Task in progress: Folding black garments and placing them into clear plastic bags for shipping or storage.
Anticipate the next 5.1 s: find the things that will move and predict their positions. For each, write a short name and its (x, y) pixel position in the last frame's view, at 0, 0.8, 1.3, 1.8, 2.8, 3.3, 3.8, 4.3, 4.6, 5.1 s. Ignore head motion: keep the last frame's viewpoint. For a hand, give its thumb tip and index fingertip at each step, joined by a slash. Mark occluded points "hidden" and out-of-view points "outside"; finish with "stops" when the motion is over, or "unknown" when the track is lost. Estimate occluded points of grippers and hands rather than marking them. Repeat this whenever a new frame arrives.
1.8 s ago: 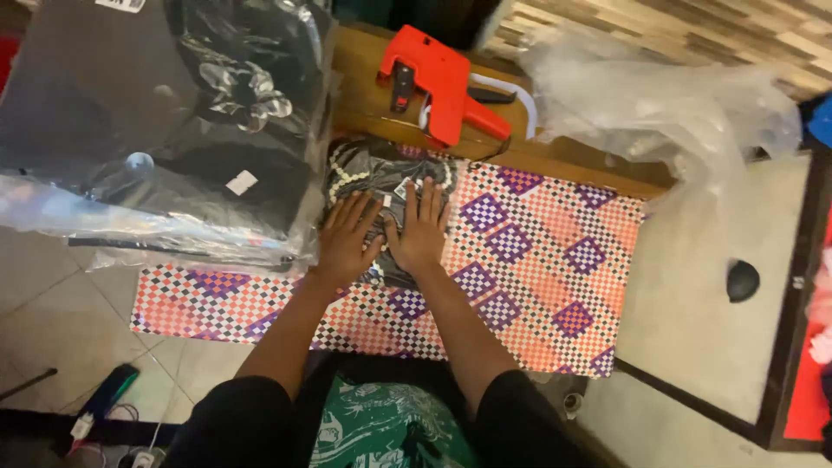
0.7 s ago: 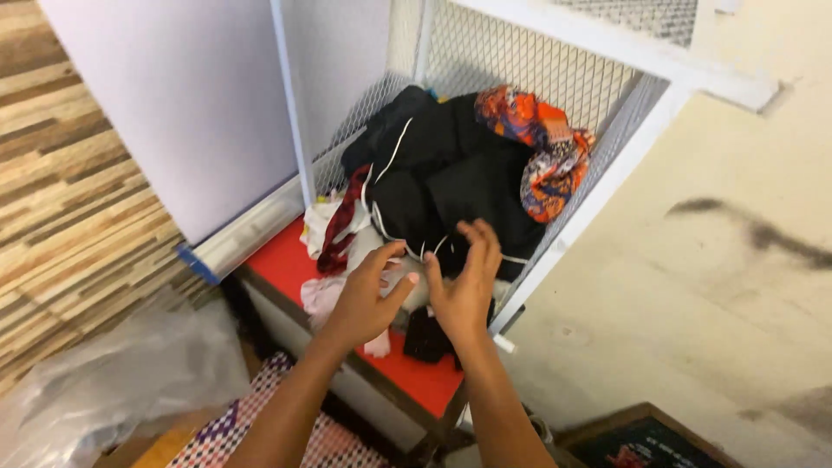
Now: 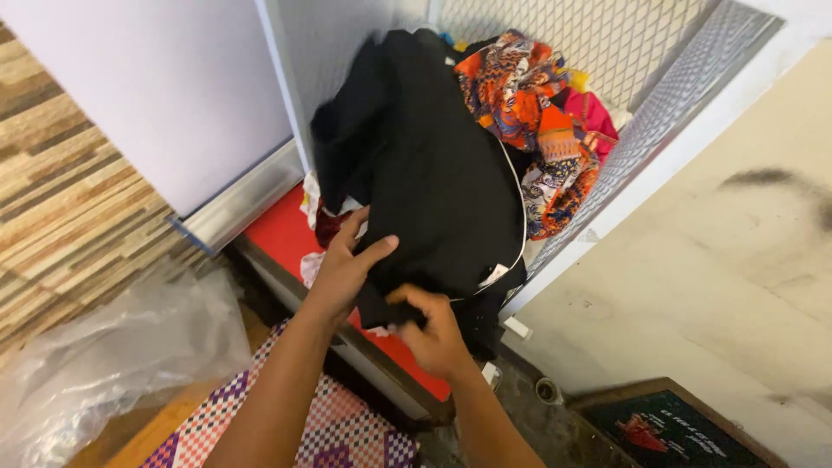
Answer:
black blazer with white piping: (429, 175) (322, 413) outside outside outside stops
left hand: (393, 235)/(385, 203) outside outside outside outside outside unknown
right hand: (390, 324)/(379, 314) (338, 445)/(373, 434) outside outside outside outside outside outside outside outside

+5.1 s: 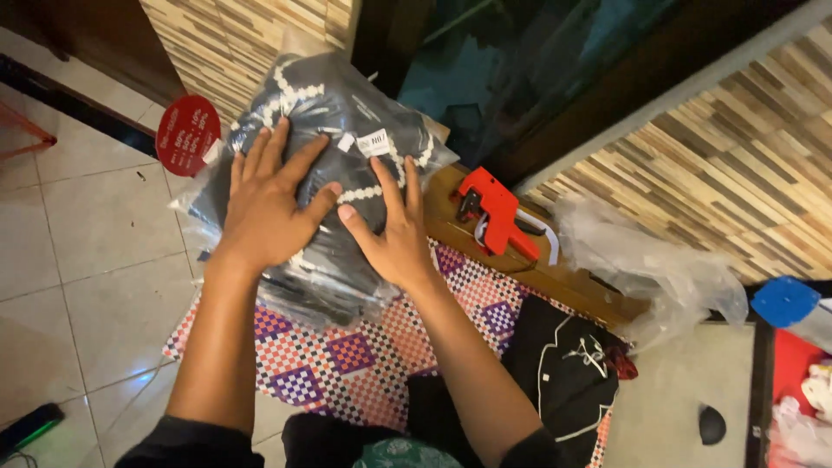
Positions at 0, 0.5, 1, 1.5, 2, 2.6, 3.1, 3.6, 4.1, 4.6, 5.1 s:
bagged black garment with white floral trim: (325, 169) (316, 169) (337, 177) (507, 309) stops
black blazer with white piping: (546, 383) (546, 383) (546, 383) (546, 383) (546, 395) (515, 384) (516, 385) (527, 390) (552, 400) (571, 409) (565, 403)
left hand: (336, 184)/(328, 138) (330, 188)/(323, 147) (319, 209)/(324, 171) (553, 364)/(559, 322) (526, 426)/(529, 397) (509, 413)/(510, 386) (492, 406)/(496, 381) outside/(506, 429) (535, 410)/(539, 412) (553, 412)/(552, 419) (549, 400)/(540, 398)
right hand: (345, 212)/(373, 161) (336, 211)/(366, 159) (382, 205)/(400, 161) (572, 356)/(599, 324) (533, 427)/(553, 409) (554, 412)/(559, 414) (545, 414)/(554, 404) (548, 426)/(546, 425) (539, 435)/(557, 420) (571, 428)/(574, 426) (573, 438)/(568, 445)

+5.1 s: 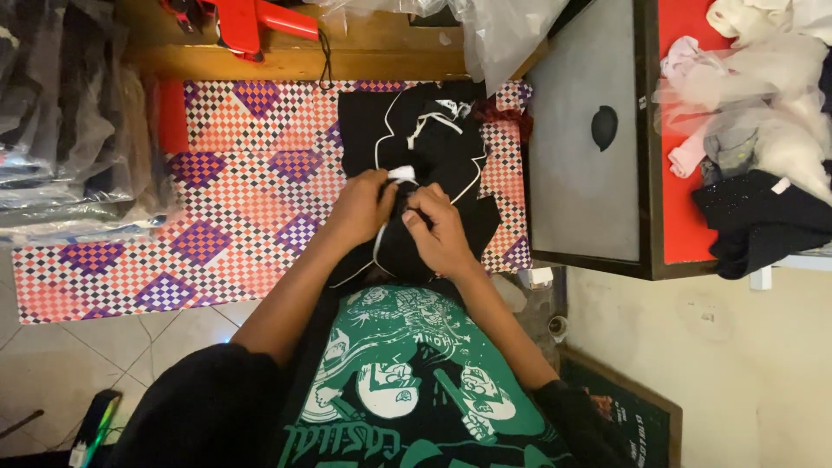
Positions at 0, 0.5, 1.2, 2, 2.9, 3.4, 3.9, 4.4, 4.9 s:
black blazer with white piping: (410, 182) (411, 177) (411, 179) (411, 178) (414, 193) (411, 207) (412, 193) (395, 195) (383, 148)
left hand: (394, 187)/(391, 189) (379, 174)/(391, 179) (400, 200)/(405, 195) (397, 205)/(409, 183) (411, 265)/(388, 268) (369, 260)/(369, 252) (448, 197)/(469, 145) (392, 174)/(389, 172) (295, 147)/(320, 82)
right hand: (407, 211)/(409, 219) (409, 204)/(412, 204) (405, 211)/(417, 187) (418, 194)/(418, 180) (477, 176)/(477, 187) (447, 207)/(458, 196) (406, 236)/(387, 224) (418, 205)/(474, 169) (483, 174)/(483, 141)

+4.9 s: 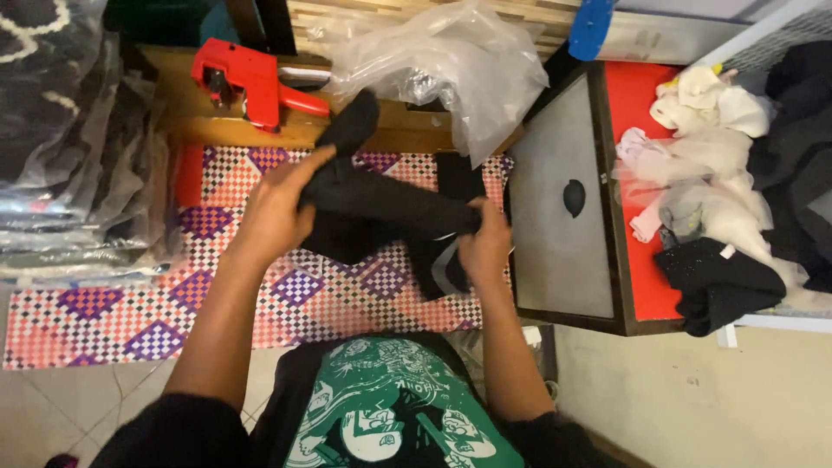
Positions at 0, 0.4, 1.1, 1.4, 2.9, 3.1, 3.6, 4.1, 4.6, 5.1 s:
black blazer with white piping: (383, 208) (382, 219) (373, 247) (374, 246) (366, 262) (366, 258) (373, 255) (374, 236) (365, 228) (366, 243)
left hand: (307, 205)/(334, 153) (333, 278)/(319, 223) (334, 249)/(333, 239) (312, 243)/(315, 228) (283, 190)/(280, 181) (293, 200)/(274, 182) (309, 164)/(301, 151) (352, 230)/(353, 208) (337, 220)/(319, 184) (343, 329)/(331, 291)
right hand: (472, 234)/(471, 205) (455, 264)/(471, 236) (431, 252)/(424, 232) (460, 251)/(455, 247) (471, 313)/(470, 279) (468, 304)/(483, 281) (458, 222)/(461, 226) (440, 247)/(462, 211) (434, 246)/(449, 213) (427, 330)/(454, 293)

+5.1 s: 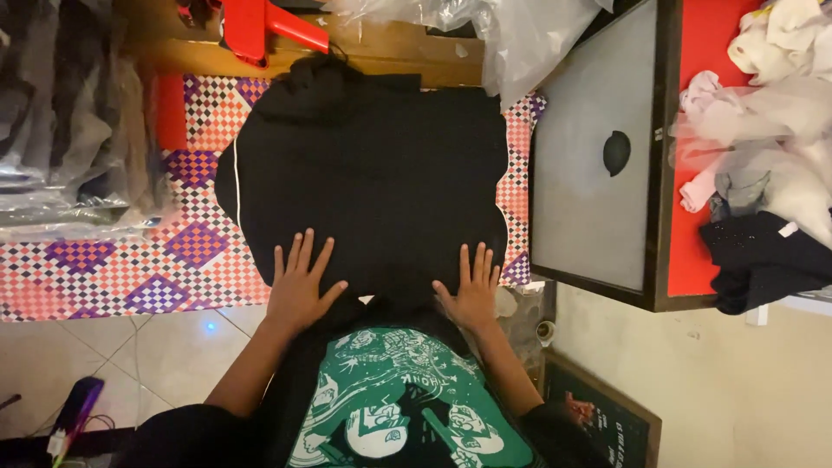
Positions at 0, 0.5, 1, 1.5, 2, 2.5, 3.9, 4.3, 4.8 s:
black blazer with white piping: (370, 189) (369, 192) (372, 189) (373, 195) (376, 193) (379, 195) (373, 206) (367, 213) (360, 217)
left hand: (346, 282)/(332, 240) (357, 238)/(347, 197) (363, 185)/(360, 153) (362, 174)/(353, 131) (341, 195)/(332, 157) (345, 172)/(330, 150) (344, 138)/(321, 111) (316, 215)/(340, 213) (325, 179)/(320, 147)
right hand: (434, 283)/(464, 246) (415, 225)/(430, 190) (371, 205)/(380, 168) (462, 168)/(484, 143) (450, 171)/(465, 141) (485, 176)/(502, 146) (470, 195)/(467, 176) (431, 146)/(456, 159) (444, 160)/(455, 152)

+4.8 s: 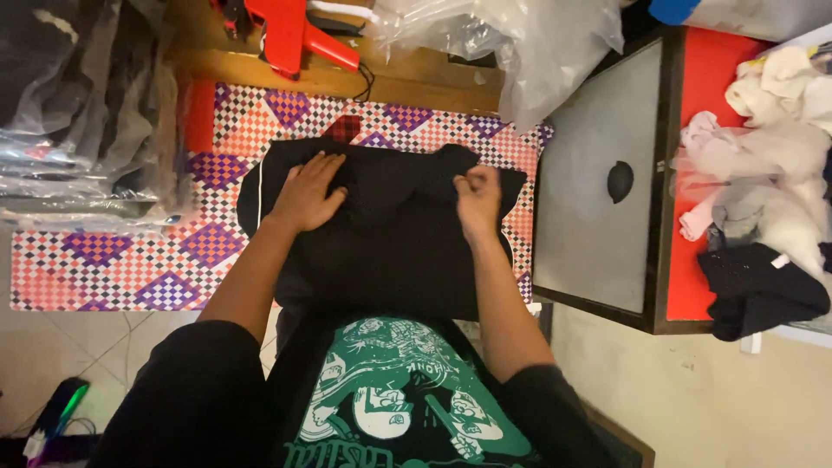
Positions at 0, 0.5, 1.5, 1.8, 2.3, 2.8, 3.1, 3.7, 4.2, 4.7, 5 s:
black blazer with white piping: (377, 227) (387, 228) (398, 230) (401, 224) (393, 222) (390, 220) (395, 214) (385, 212) (380, 223) (388, 226) (392, 226)
left hand: (346, 189)/(344, 159) (338, 181)/(329, 158) (347, 165)/(330, 169) (342, 165)/(334, 127) (326, 153)/(324, 147) (308, 148)/(312, 127) (311, 151)/(315, 114) (319, 124)/(331, 156) (324, 164)/(315, 170) (300, 151)/(311, 133) (297, 145)/(308, 129)
right hand: (460, 178)/(471, 172) (497, 277)/(475, 275) (525, 213)/(531, 200) (525, 203)/(537, 199) (508, 189)/(512, 191) (498, 176)/(497, 167) (495, 168)/(498, 153) (437, 249)/(431, 235) (419, 228)/(410, 216) (490, 187)/(488, 176) (491, 188)/(492, 177)

